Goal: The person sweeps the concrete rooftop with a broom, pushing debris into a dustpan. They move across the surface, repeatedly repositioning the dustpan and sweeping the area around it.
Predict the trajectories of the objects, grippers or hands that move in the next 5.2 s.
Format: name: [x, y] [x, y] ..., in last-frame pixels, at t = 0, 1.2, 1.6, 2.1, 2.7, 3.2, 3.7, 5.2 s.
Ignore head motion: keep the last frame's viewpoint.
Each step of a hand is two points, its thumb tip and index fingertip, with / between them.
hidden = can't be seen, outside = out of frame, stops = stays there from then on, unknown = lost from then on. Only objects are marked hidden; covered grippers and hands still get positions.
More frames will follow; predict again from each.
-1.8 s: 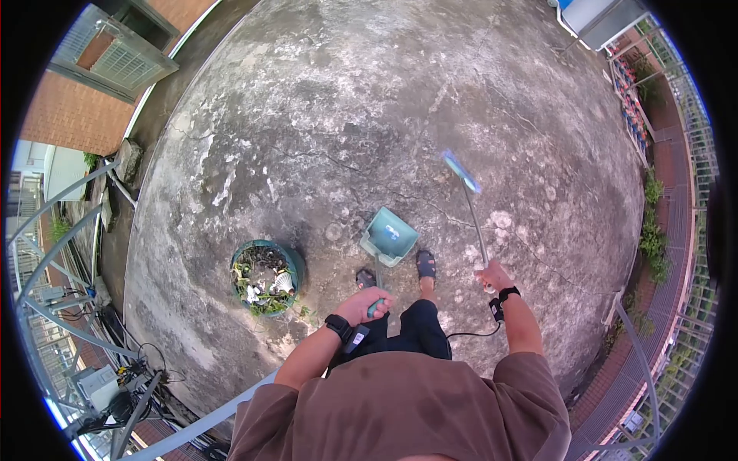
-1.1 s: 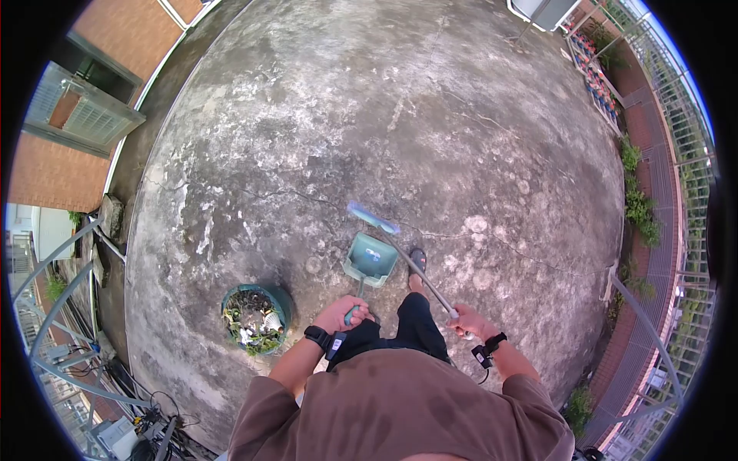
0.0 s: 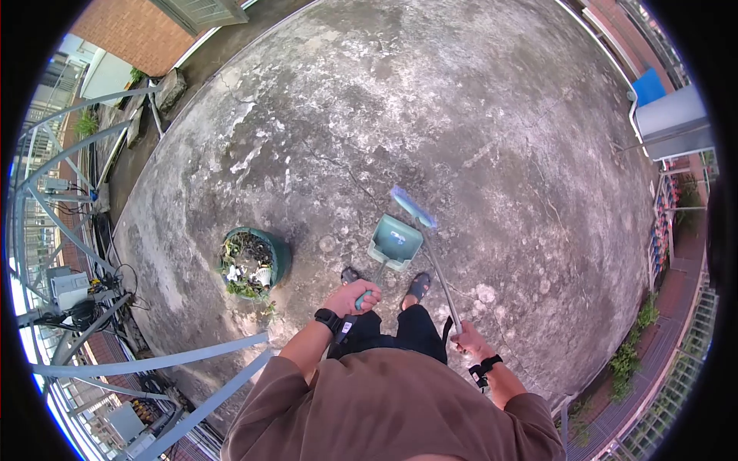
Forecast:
blue-bristled broom with metal handle: [413, 210] [304, 241] [325, 193] [450, 86] [380, 117] [459, 131] [378, 97] [482, 98]
teal long-handled dustpan: [394, 243] [271, 248] [294, 226] [369, 131] [375, 109] [369, 92] [376, 91] [491, 74]
left hand: [378, 288]/[370, 291] [294, 278]/[290, 282] [302, 268]/[296, 271] [347, 181]/[340, 183] [352, 139]/[345, 138] [344, 127]/[339, 129] [367, 109]/[362, 110] [470, 75]/[465, 72]
right hand: [452, 338]/[457, 331] [402, 314]/[407, 308] [407, 294]/[412, 290] [463, 159]/[466, 162] [426, 215]/[430, 213] [424, 197]/[428, 203] [367, 186]/[371, 189] [478, 175]/[477, 183]

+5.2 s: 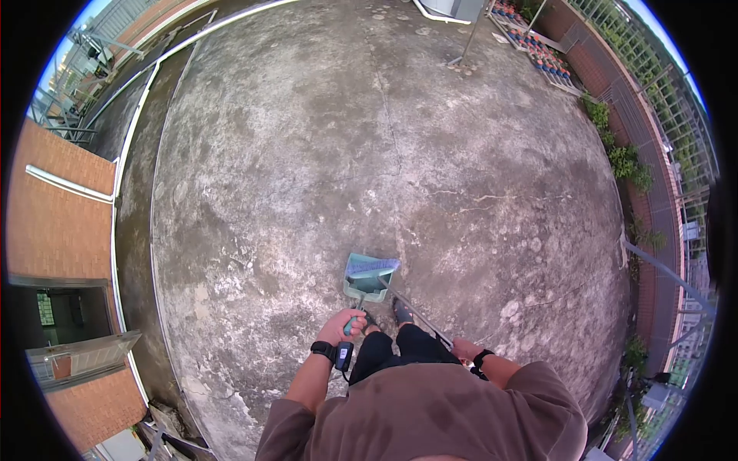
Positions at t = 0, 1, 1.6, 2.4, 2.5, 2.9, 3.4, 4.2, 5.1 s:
blue-bristled broom with metal handle: [372, 269] [489, 117] [432, 140] [450, 52] [456, 48] [436, 76] [417, 52] [379, 79] [375, 27]
teal long-handled dustpan: [368, 279] [436, 140] [433, 124] [430, 77] [433, 73] [434, 64] [412, 56] [363, 54] [372, 21]
left hand: [363, 313]/[357, 317] [427, 184]/[422, 185] [428, 147]/[421, 145] [426, 100]/[422, 99] [429, 94]/[425, 93] [432, 80]/[428, 80] [416, 70]/[412, 70] [385, 60]/[382, 60] [384, 29]/[382, 29]
right hand: [451, 355]/[454, 354] [496, 179]/[499, 184] [480, 222]/[482, 223] [479, 94]/[482, 97] [478, 86]/[481, 90] [487, 127]/[487, 130] [470, 89]/[472, 90] [464, 93]/[464, 95] [425, 52]/[427, 53]

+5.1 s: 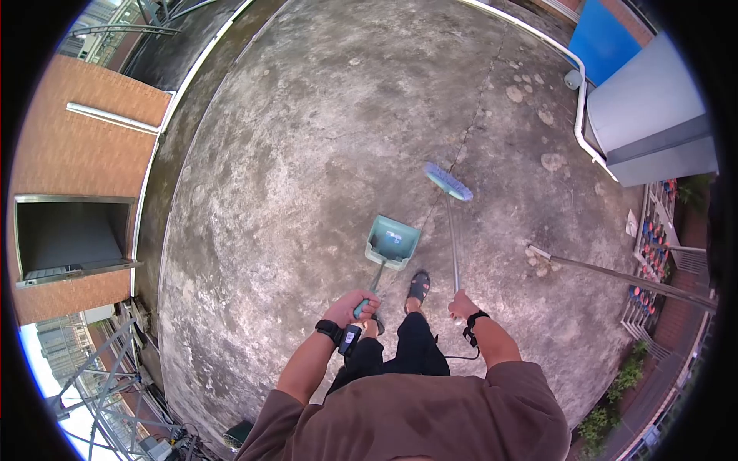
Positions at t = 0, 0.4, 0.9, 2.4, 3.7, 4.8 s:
blue-bristled broom with metal handle: [447, 183] [398, 230] [369, 115] [364, 80] [466, 27] outside
teal long-handled dustpan: [392, 243] [380, 243] [324, 194] [355, 95] [407, 48] [408, 13]
left hand: [376, 297]/[369, 300] [376, 280]/[370, 285] [342, 220]/[336, 225] [363, 125]/[357, 129] [406, 79]/[400, 78] [408, 31]/[403, 31]
right hand: [451, 305]/[458, 301] [452, 349]/[456, 341] [417, 195]/[423, 192] [450, 139]/[452, 136] [504, 81]/[508, 84] [479, 33]/[483, 34]

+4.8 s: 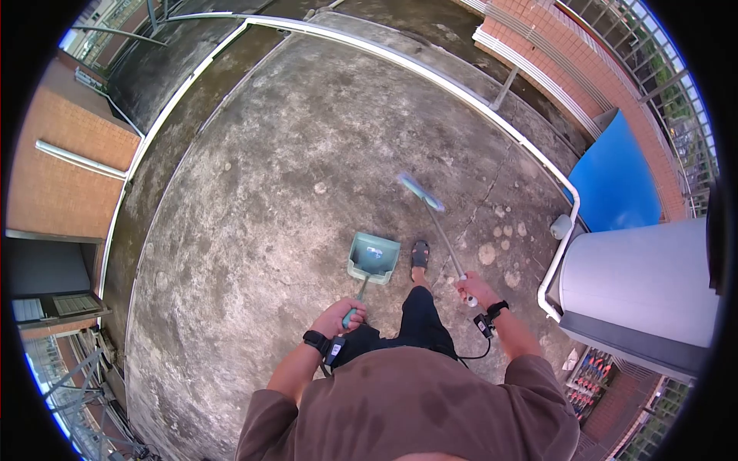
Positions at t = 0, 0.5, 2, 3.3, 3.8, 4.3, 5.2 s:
blue-bristled broom with metal handle: [422, 195] [450, 117] [387, 62] [356, 127] [301, 88] [294, 81] [256, 93]
teal long-handled dustpan: [374, 258] [408, 170] [386, 90] [341, 127] [304, 125] [300, 93] [281, 116]
left hand: [363, 307]/[356, 309] [400, 221]/[395, 223] [400, 119]/[398, 120] [383, 120]/[382, 122] [342, 129]/[339, 134] [331, 101]/[328, 104] [313, 115]/[312, 117]
right hand: [457, 285]/[461, 284] [461, 200]/[463, 201] [441, 119]/[443, 118] [457, 134]/[459, 132] [382, 80]/[383, 77] [374, 91]/[377, 91] [321, 89]/[322, 88]

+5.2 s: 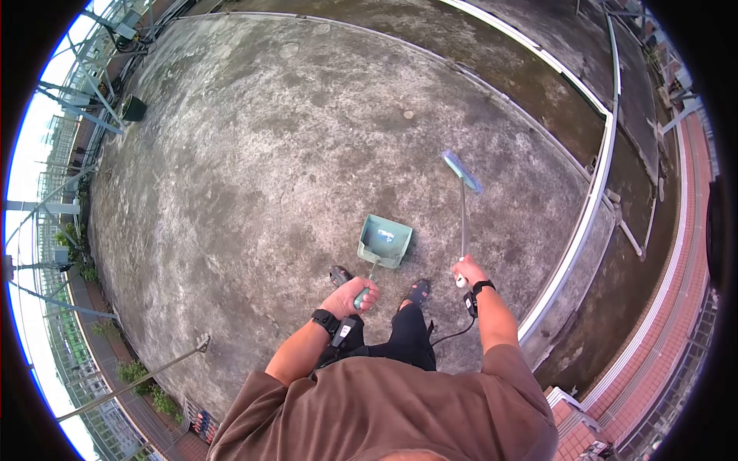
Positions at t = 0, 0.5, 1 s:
blue-bristled broom with metal handle: [462, 173] [345, 225] [320, 123]
teal long-handled dustpan: [384, 242] [307, 235] [261, 215]
left hand: [376, 287]/[368, 289] [335, 268]/[327, 269] [273, 256]/[269, 261]
right hand: [452, 269]/[457, 267] [399, 337]/[405, 332] [374, 204]/[381, 202]

